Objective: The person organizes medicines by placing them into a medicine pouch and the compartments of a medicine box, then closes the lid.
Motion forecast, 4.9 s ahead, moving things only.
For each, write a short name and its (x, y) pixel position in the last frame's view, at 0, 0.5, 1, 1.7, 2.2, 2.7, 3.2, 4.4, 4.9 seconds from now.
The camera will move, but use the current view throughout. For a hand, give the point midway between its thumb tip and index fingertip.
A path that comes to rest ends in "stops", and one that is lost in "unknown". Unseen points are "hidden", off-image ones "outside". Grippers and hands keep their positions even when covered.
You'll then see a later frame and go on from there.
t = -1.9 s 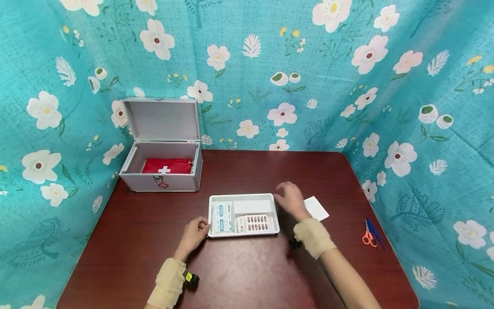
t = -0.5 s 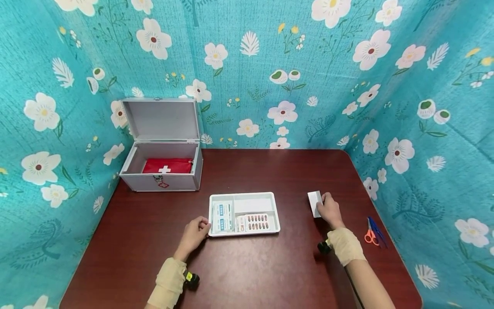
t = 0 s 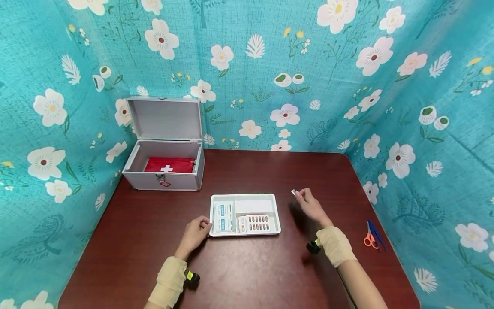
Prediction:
white flat packet: (296, 193) (261, 198) (235, 207) (221, 216) stops
blue tweezers: (376, 234) (376, 234) (376, 234) (376, 234) (376, 234) (376, 234) (374, 232) (344, 207) (306, 199)
right hand: (303, 194) (267, 198) (238, 200) (228, 210) (260, 196) (344, 206) (387, 237) (351, 213) (313, 202)

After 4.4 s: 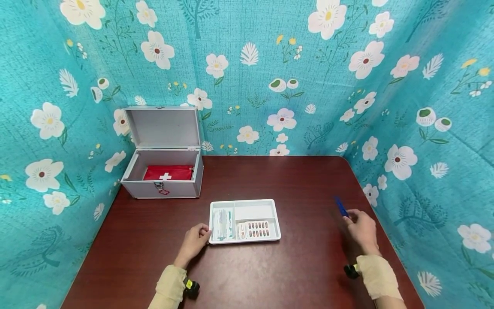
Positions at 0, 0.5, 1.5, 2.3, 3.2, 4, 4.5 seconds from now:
blue tweezers: (343, 210) (305, 203) (256, 206) (253, 211) stops
orange-handled scissors: (370, 241) (370, 241) (370, 241) (370, 241) hidden (367, 231) (342, 222)
right hand: (351, 216) (312, 206) (265, 207) (273, 201) unknown

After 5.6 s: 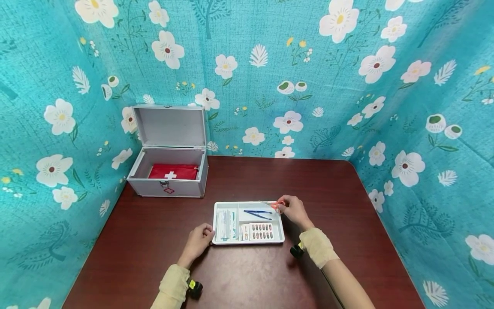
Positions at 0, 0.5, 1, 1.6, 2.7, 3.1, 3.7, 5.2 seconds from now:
orange-handled scissors: (275, 204) (264, 207) (278, 178) stops
white compartment tray: (249, 222) (249, 222) (249, 222) (248, 223) (275, 215) (286, 195) (265, 192) (256, 204)
silver first aid box: (169, 168) (169, 168) (169, 168) (171, 168) (189, 174) (218, 186) (258, 204) (257, 201)
left hand: (218, 233) (218, 233) (210, 223) (139, 167) (158, 178) (189, 191) (221, 207) (222, 201)
right hand: (282, 206) (273, 208) (281, 207) (283, 224) (311, 224) (323, 206) (304, 200) (293, 202)

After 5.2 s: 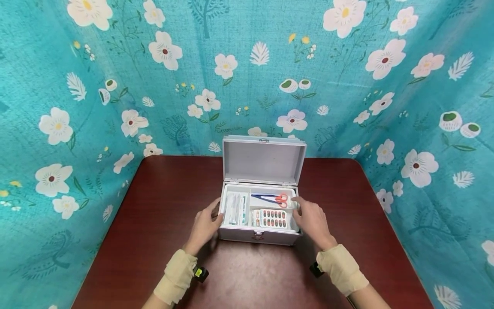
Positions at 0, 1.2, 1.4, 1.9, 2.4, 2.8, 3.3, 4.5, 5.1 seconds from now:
silver first aid box: (260, 205) (260, 205) (260, 205) (261, 205) (259, 199) stops
left hand: (225, 205) (220, 149) (227, 138) (229, 163) (228, 191) (227, 198) (227, 202) unknown
right hand: (298, 205) (313, 145) (306, 136) (305, 166) (294, 196) (288, 202) (287, 204) (260, 227) (260, 222)

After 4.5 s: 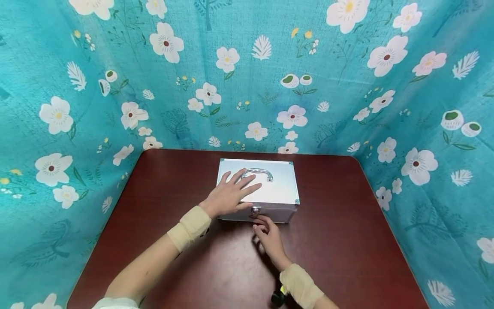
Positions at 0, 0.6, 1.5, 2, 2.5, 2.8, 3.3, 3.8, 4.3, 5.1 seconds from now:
right hand: (258, 222) (259, 216) (259, 213) (258, 213) (260, 215) (263, 216) (262, 210) (261, 210) (254, 212) (274, 206)

